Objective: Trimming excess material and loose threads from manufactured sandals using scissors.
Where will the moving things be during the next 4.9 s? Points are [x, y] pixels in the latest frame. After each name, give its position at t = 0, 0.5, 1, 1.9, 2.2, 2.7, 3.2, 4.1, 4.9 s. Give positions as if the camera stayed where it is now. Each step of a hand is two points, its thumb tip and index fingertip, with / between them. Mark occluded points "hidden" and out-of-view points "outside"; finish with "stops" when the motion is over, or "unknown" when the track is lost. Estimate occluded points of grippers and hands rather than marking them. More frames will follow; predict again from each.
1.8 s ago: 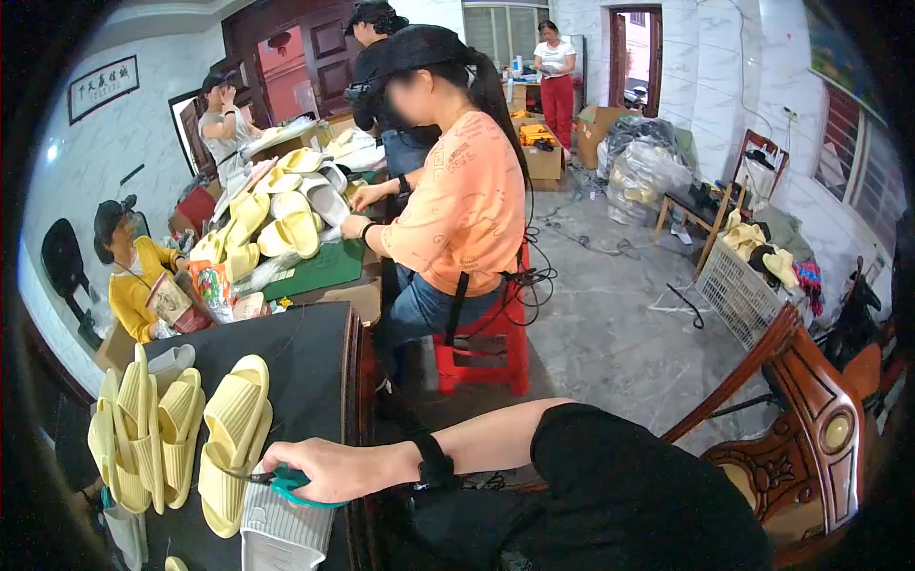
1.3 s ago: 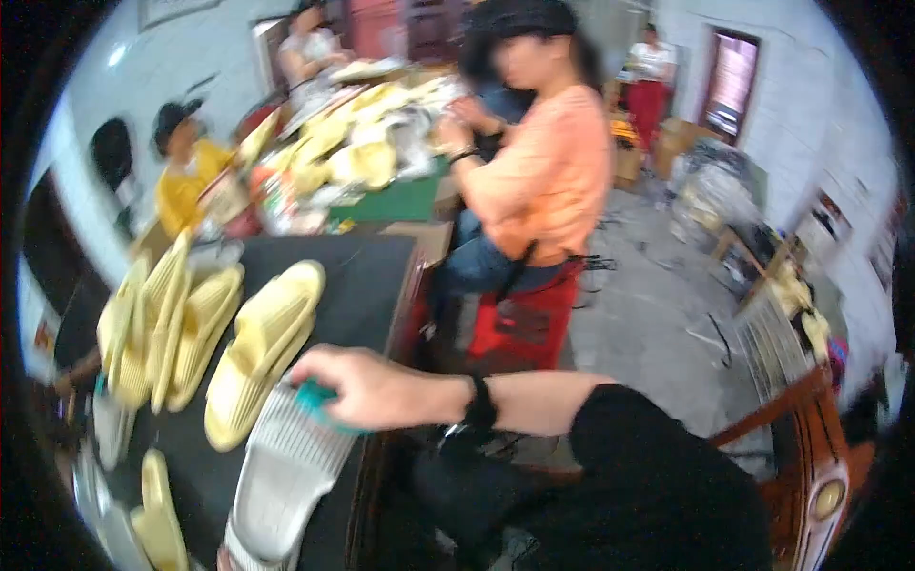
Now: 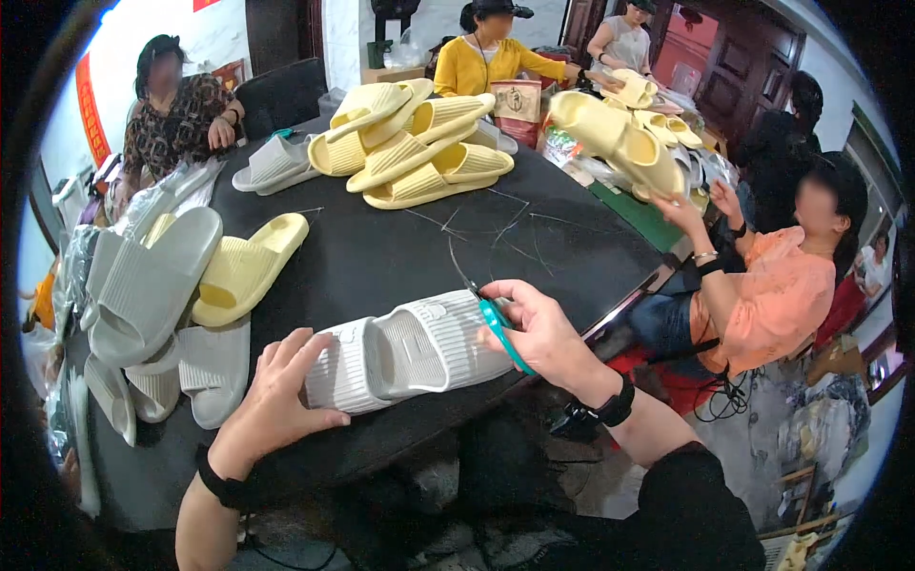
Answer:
teal-handled scissors: [489, 311] [573, 205] [500, 257] [344, 275] [341, 287] [350, 284] [342, 286] [364, 243] [354, 257]
nested pair of light grey sandals: [407, 353] [487, 210] [476, 219] stops
light grey ribbed sandal: [154, 283] [154, 283] [154, 283] [154, 283] [154, 283] [154, 283] [156, 286] [312, 315] [363, 352]
light grey ribbed sandal: hidden hidden hidden hidden [158, 357] [158, 357] [157, 372] [217, 282] [247, 333]
left hand: [340, 424]/[328, 338] [276, 388]/[244, 312] [83, 427]/[63, 405] unknown
right hand: [472, 325]/[475, 282] [569, 207]/[577, 183] [492, 264]/[479, 235] [342, 278]/[336, 276] [339, 285]/[333, 287] [349, 283]/[336, 288] [338, 286]/[326, 289] [363, 246]/[337, 239] [355, 255]/[328, 256]

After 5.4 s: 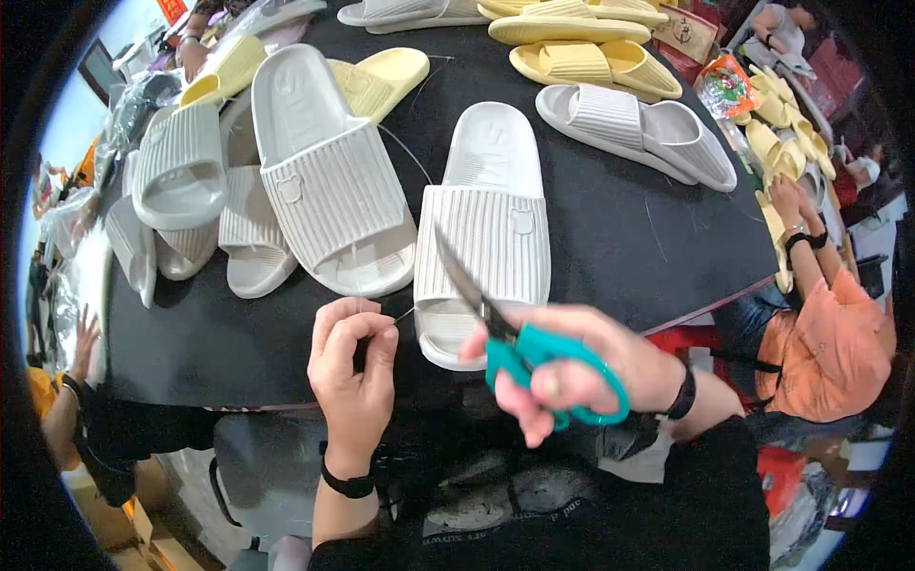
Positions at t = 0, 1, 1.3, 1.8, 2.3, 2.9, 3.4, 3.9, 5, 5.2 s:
teal-handled scissors: [518, 354] [472, 393] [475, 397] [520, 373] [576, 298] [582, 317] [587, 315] [590, 326] [598, 329] [601, 334]
light grey ribbed sandal: [329, 178] [329, 178] [329, 178] [329, 178] [329, 178] [329, 178] [329, 178] [329, 178] [360, 256] [359, 259]
thin plastic tie thread: [400, 317] [389, 324] [389, 329] [355, 388] hidden hidden hidden hidden hidden hidden
left hand: [389, 329]/[381, 324] [384, 331]/[381, 329] [380, 334]/[376, 334] [335, 447]/[329, 441] [295, 466]/[291, 451] outside outside [347, 400]/[350, 347] [395, 241]/[439, 186] [425, 243]/[454, 180]
right hand: [521, 379]/[466, 353] [464, 416]/[445, 400] [470, 416]/[451, 404] [519, 405]/[478, 374] [578, 324]/[536, 294] [587, 341]/[542, 317] [587, 340]/[547, 312] [593, 357]/[552, 328] [598, 353]/[564, 322] [599, 356]/[568, 327]

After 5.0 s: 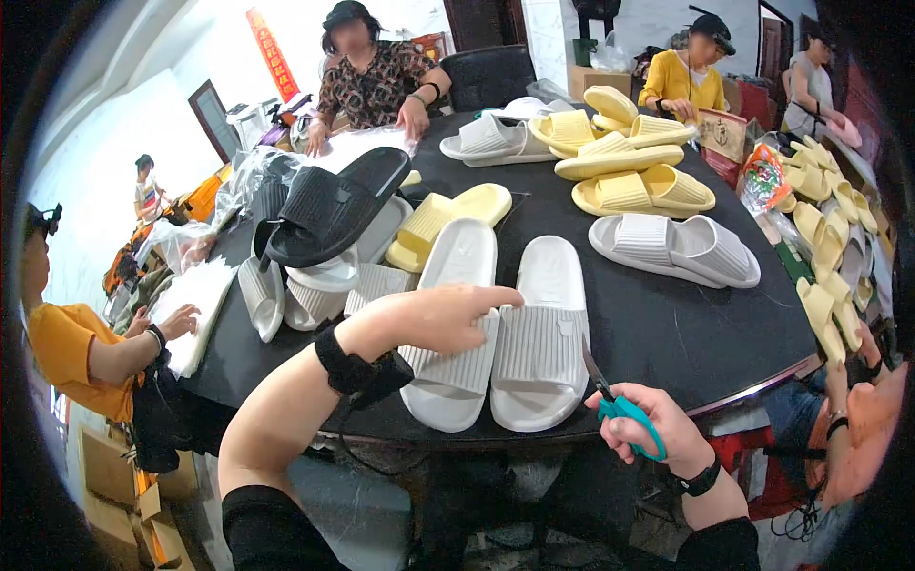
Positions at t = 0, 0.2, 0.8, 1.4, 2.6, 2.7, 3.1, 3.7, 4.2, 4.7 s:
teal-handled scissors: [615, 407] [617, 412] [728, 414] [654, 451] [632, 421] [633, 412] [657, 378] [720, 366] [791, 401] [781, 327]
light grey ribbed sandal: [540, 337] [544, 336] [590, 327] [495, 346] [517, 375] [520, 374] [531, 381] [574, 353] [671, 344] [669, 338]
light grey ribbed sandal: [452, 343] [451, 345] [549, 424] [541, 400] [550, 460] [556, 458] [546, 468] [577, 456] [516, 362] [461, 379]
left hand: [477, 334]/[511, 301] [497, 338]/[522, 297] [544, 381]/[543, 359] [492, 429]/[482, 367] [506, 482]/[499, 421] [516, 482]/[514, 428] [527, 491]/[529, 438] [548, 462]/[561, 407] [576, 427]/[571, 416] [525, 417]/[531, 374]
right hand: [610, 423]/[591, 403] [612, 426]/[595, 407] [724, 442]/[700, 396] [633, 474]/[646, 418] [631, 428]/[640, 391] [629, 423]/[639, 387] [633, 394]/[656, 348] [695, 375]/[711, 337] [773, 391]/[801, 359] [763, 320]/[770, 295]

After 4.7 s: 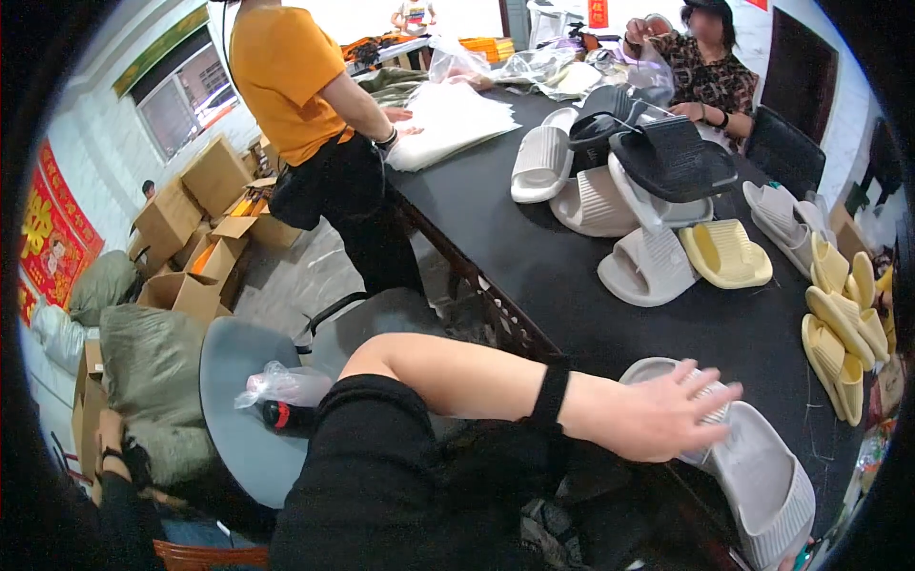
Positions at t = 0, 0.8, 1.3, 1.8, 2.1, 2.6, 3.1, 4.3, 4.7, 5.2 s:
teal-handled scissors: [803, 554] [824, 483] [794, 501] [807, 534] [807, 515] [838, 441] hidden [840, 461] hidden hidden
light grey ribbed sandal: [758, 485] [756, 452] [745, 462] [803, 456] [814, 430] [806, 437] stops
light grey ribbed sandal: [661, 380] [687, 420] [682, 416] [761, 368] [809, 333] [801, 345] stops
left hand: [675, 450]/[717, 425] [630, 437]/[684, 363] [631, 434]/[682, 361] [507, 171]/[533, 170] [470, 164]/[481, 159] [731, 413]/[755, 388] [658, 327]/[742, 309] [658, 237]/[692, 228] [635, 218]/[665, 199] [459, 157]/[485, 141]
right hand: [806, 537]/[820, 526] [810, 514]/[816, 494] [789, 497]/[790, 475] [810, 528]/[818, 507] [826, 504]/[820, 494] [859, 439]/[846, 417] unknown

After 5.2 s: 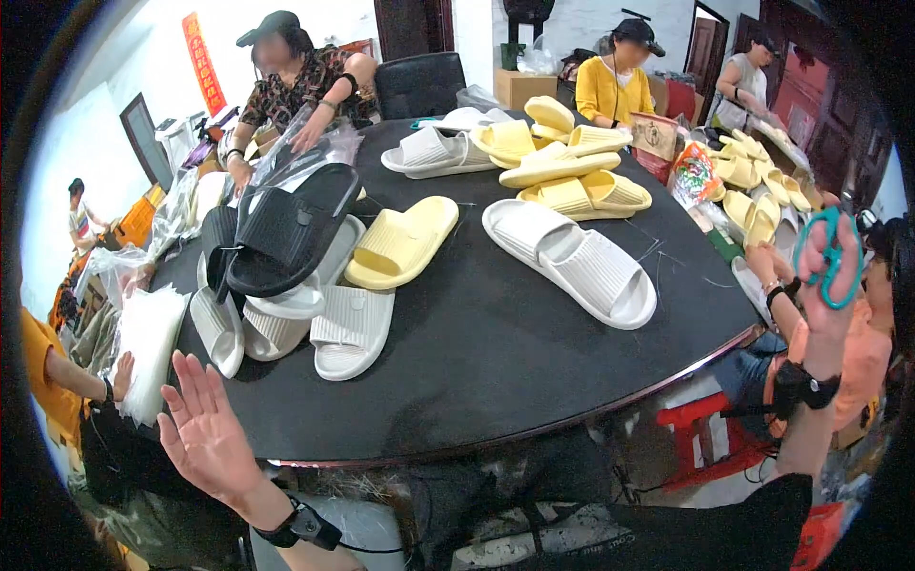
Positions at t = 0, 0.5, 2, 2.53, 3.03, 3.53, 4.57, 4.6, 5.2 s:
teal-handled scissors: [829, 250] hidden [542, 221] [530, 223] [554, 225] [516, 271] [489, 327] [489, 327] [502, 296]
pair of black sandals: [286, 231] [286, 231] [290, 226] [368, 207] [449, 253] [455, 254] [455, 254] stops
left hand: [164, 408]/[165, 374] [150, 404]/[156, 383] [244, 244]/[239, 239] [394, 168]/[388, 165] [496, 294]/[496, 272] [403, 269]/[400, 252] [403, 284]/[390, 265] [404, 285]/[390, 266] [373, 356]/[360, 332]

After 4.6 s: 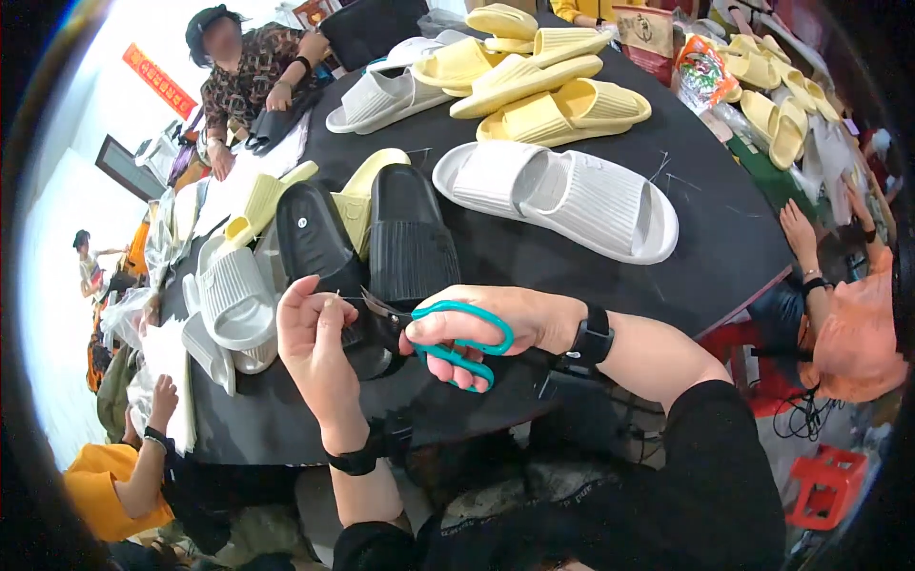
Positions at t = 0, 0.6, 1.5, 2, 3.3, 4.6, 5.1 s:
teal-handled scissors: [429, 333] [439, 292] [436, 275] stops
left hand: [329, 298]/[314, 277] [311, 387]/[297, 362] [271, 461]/[278, 444] [299, 487]/[314, 491] [370, 478]/[366, 468] [362, 472]/[366, 455] [350, 390]/[334, 356]
right hand: [411, 328]/[417, 356] [420, 289]/[409, 306] [415, 270]/[407, 285] stops

